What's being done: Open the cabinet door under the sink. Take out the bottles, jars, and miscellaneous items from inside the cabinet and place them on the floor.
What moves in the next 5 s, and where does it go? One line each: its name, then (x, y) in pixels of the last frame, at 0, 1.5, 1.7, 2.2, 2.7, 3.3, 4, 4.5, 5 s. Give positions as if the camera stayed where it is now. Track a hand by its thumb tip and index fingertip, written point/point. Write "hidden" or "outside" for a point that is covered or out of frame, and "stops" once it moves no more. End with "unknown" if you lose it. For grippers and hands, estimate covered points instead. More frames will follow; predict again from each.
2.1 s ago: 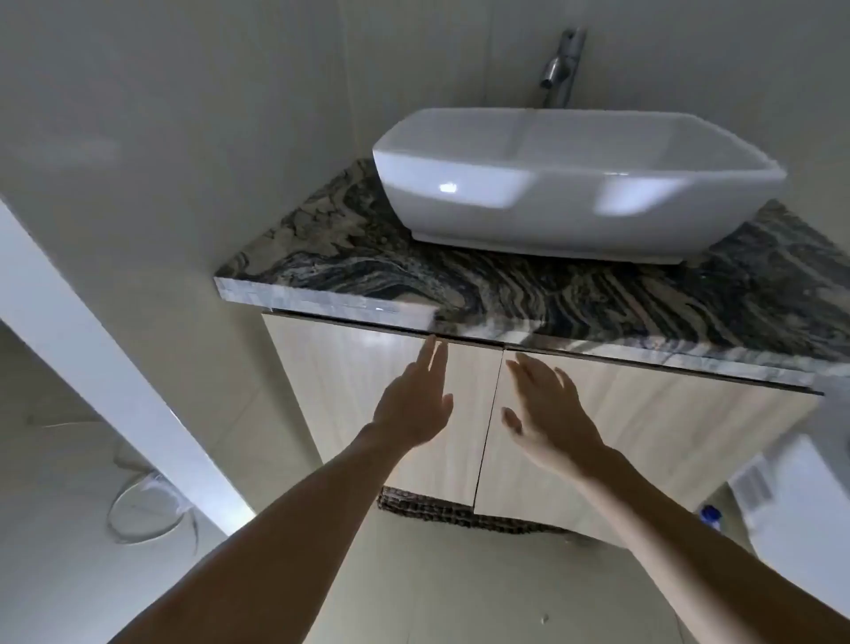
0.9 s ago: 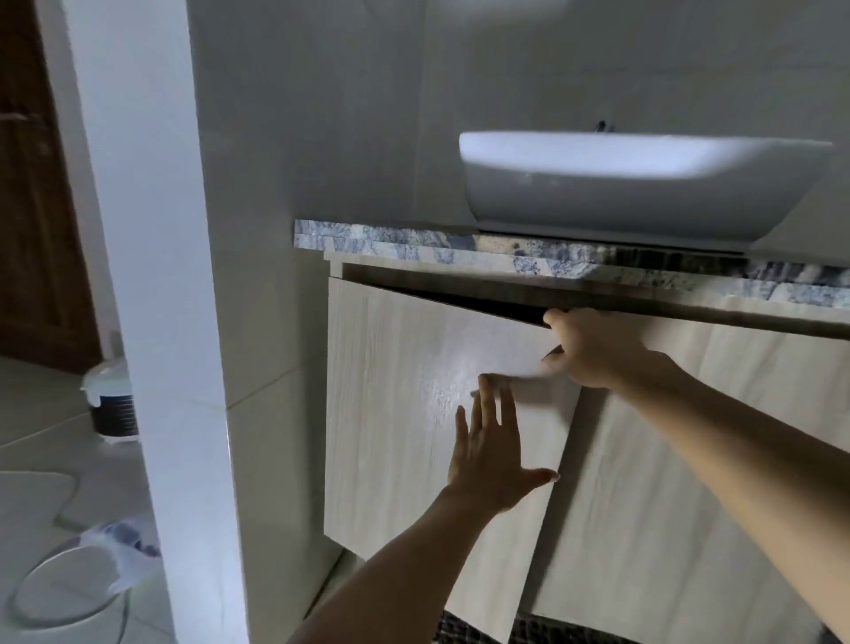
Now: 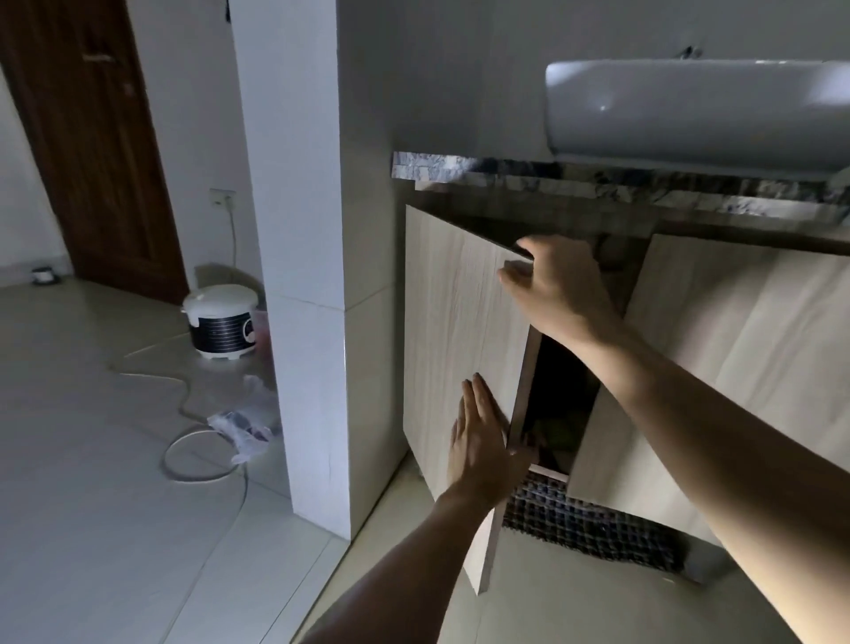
light wood cabinet door: (461, 378) (347, 357) stops
light wood cabinet door: (724, 385) (724, 385) (724, 385) (724, 385) (747, 395) (750, 432) outside outside outside
left hand: (543, 431)/(474, 369) (448, 409)/(430, 379) (542, 387)/(518, 352) (665, 320)/(633, 298) (658, 334)/(664, 333) (707, 372)/(666, 307) outside outside outside
right hand: (504, 258)/(521, 258) (438, 316)/(447, 254) (584, 345)/(593, 292) (666, 277)/(686, 249) (646, 259)/(689, 243) (690, 283)/(735, 256) outside outside outside

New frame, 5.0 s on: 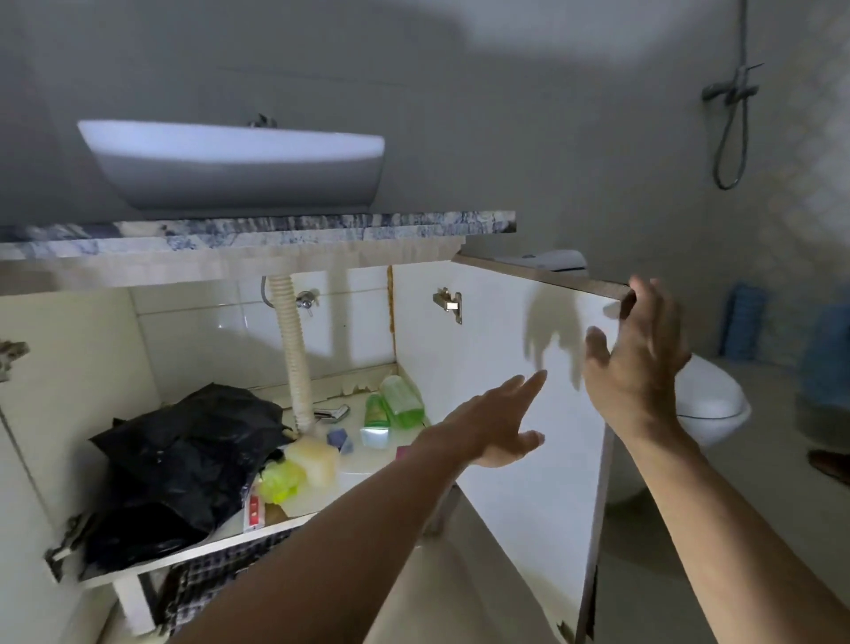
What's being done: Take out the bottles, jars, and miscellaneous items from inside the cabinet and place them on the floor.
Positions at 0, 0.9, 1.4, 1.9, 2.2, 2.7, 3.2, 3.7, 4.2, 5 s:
light wood cabinet door: (531, 418) (472, 482) stops
large pump bottle of green soap: (401, 401) (401, 401) (401, 401) (397, 406) (399, 410) (406, 401) (392, 413) (407, 543) (441, 564) (448, 578)
left hand: (540, 432)/(541, 365) (307, 467)/(301, 463) (373, 402)/(374, 401) (382, 384)/(385, 393) (389, 391)/(383, 400) (395, 376)/(391, 388) (394, 382)/(389, 393) (417, 548)/(402, 498) (440, 587)/(428, 539) (345, 523)/(339, 494)
right hand: (591, 332)/(625, 286) (376, 460)/(378, 449) (398, 400)/(406, 396) (390, 397)/(403, 397) (385, 402)/(401, 415) (394, 386)/(410, 397) (379, 433)/(384, 424) (384, 521)/(393, 497) (424, 564)/(434, 539) (390, 518)/(414, 520)

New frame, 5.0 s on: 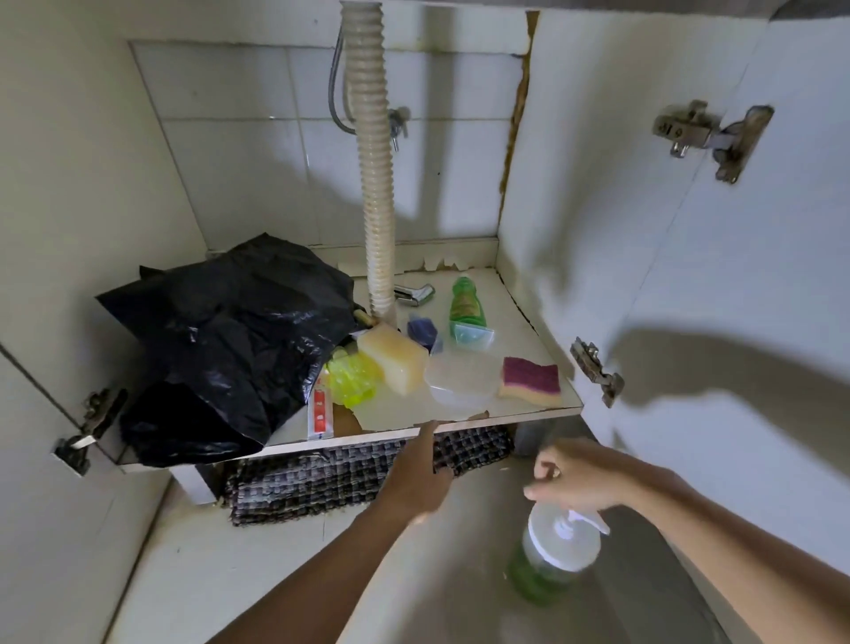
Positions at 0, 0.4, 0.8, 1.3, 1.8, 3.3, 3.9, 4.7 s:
green bottle with white cap: (466, 309) (466, 309) (463, 309) (485, 300) (523, 290) (469, 542) (470, 547) hidden
small dark blue pump bottle: (422, 332) (422, 332) (427, 342) (430, 324) (449, 285) (412, 562) stops
small lime-yellow pump bottle: (351, 377) (351, 377) (351, 377) (351, 377) (351, 377) (351, 377) (351, 377) (364, 391)
left hand: (449, 467)/(439, 419) (427, 318)/(421, 308) (433, 322)/(422, 316) (441, 305)/(433, 300) (459, 291)/(447, 269) (410, 572)/(409, 549) (401, 623)/(384, 557) (370, 361)/(350, 350)
right hand: (530, 490)/(564, 498) (489, 315)/(494, 322) (457, 302)/(473, 306) (470, 297)/(492, 294) (519, 289)/(503, 293) (466, 563)/(467, 541) (458, 534)/(491, 484) (371, 359)/(390, 337)

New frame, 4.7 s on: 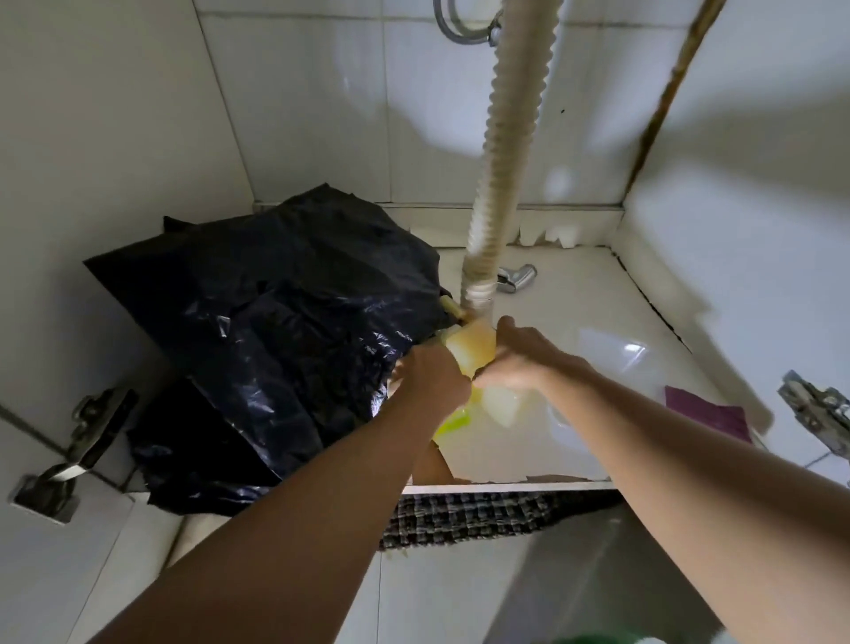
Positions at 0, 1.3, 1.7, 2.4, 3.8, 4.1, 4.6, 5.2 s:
small lime-yellow pump bottle: (452, 416) outside outside outside hidden hidden hidden hidden
square pale yellow pump bottle: (478, 359) outside outside outside hidden hidden hidden hidden
red and white toothpaste tube: (397, 417) (397, 417) (397, 417) (397, 417) (397, 417) (397, 417) (397, 417) (424, 378)
orange toothbrush: hidden (498, 378) (498, 378) (498, 378) (498, 378) (498, 378) (501, 390) (440, 397)
chrome sprayer head: (515, 277) (515, 277) (515, 277) (515, 277) (515, 277) (515, 277) (511, 281) (578, 309)
left hand: (465, 377)/(435, 355) outside/(411, 628) outside outside (449, 419)/(414, 392) (500, 383)/(470, 376) (499, 354)/(462, 344) (441, 395)/(411, 363)
right hand: (469, 376)/(494, 344) outside outside outside (579, 358)/(568, 361) (544, 298)/(539, 287) (511, 293)/(519, 285) (547, 295)/(585, 309)

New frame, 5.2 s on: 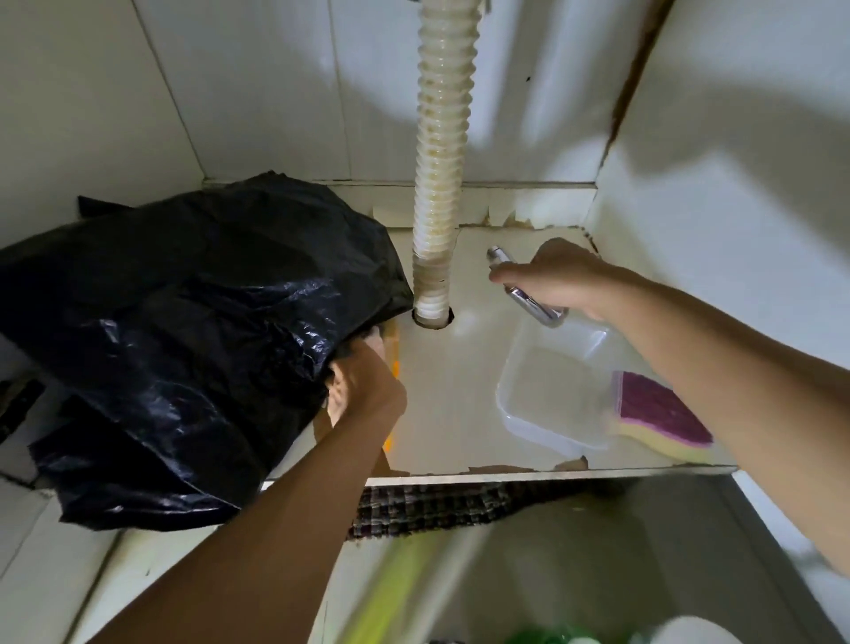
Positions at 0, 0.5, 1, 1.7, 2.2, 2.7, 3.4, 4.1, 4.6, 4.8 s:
red and white toothpaste tube: (372, 365) (369, 393) (386, 635) outside outside outside stops
orange toothbrush: (393, 385) (383, 410) outside outside outside stops
chrome sprayer head: (527, 289) (518, 400) outside outside outside stops
clear plastic container: (558, 382) (558, 382) (558, 382) (558, 382) (558, 382) (558, 382) (565, 396) outside outside outside
purple and yellow sponge: (661, 414) (661, 414) (661, 414) (661, 414) (661, 414) (661, 414) (681, 408) outside outside outside
left hand: (387, 383)/(357, 348) (373, 410)/(360, 369) outside outside outside (520, 467)/(493, 437) (494, 440)/(505, 427) outside outside outside
right hand: (494, 275)/(533, 290) (488, 369)/(547, 407) outside outside outside (692, 524)/(669, 518) (732, 435)/(715, 446) outside outside outside

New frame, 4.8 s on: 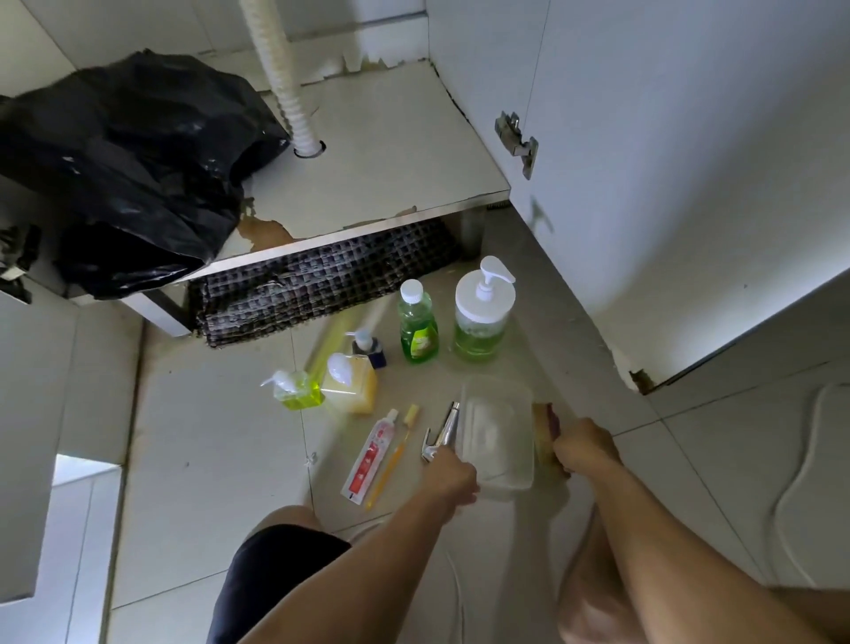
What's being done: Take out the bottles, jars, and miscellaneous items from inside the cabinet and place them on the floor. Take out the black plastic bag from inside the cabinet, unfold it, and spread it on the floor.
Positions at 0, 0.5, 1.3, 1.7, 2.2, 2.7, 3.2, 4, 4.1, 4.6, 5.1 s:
clear plastic container: (497, 434) (489, 451) hidden hidden hidden hidden hidden hidden hidden hidden hidden
large black plastic bag: (133, 166) (133, 166) (134, 171) (162, 182) (147, 209) (32, 435) (123, 312) (189, 345) (178, 346) (125, 418) (117, 543)
smaller black plastic bag: hidden hidden hidden hidden hidden (136, 143) (136, 143) (125, 157) (120, 166) (203, 295) (224, 410)
left hand: (465, 472)/(461, 451) (382, 410)/(386, 411) (53, 123)/(49, 182) (137, 148)/(159, 177) (179, 230)/(172, 230) (23, 422)/(29, 394) (93, 305)/(84, 311) (147, 373)/(140, 381) (141, 378)/(133, 389) (125, 464)/(127, 457) (99, 595)/(93, 602)
right hand: (560, 423)/(564, 451) (489, 389)/(480, 396) (164, 124)/(219, 112) (140, 144)/(185, 170) (148, 186)/(147, 202) outside/(23, 407) (140, 205)/(162, 228) (171, 160)/(177, 153) (156, 159)/(166, 150) (176, 423)/(163, 417) (173, 562)/(178, 566)

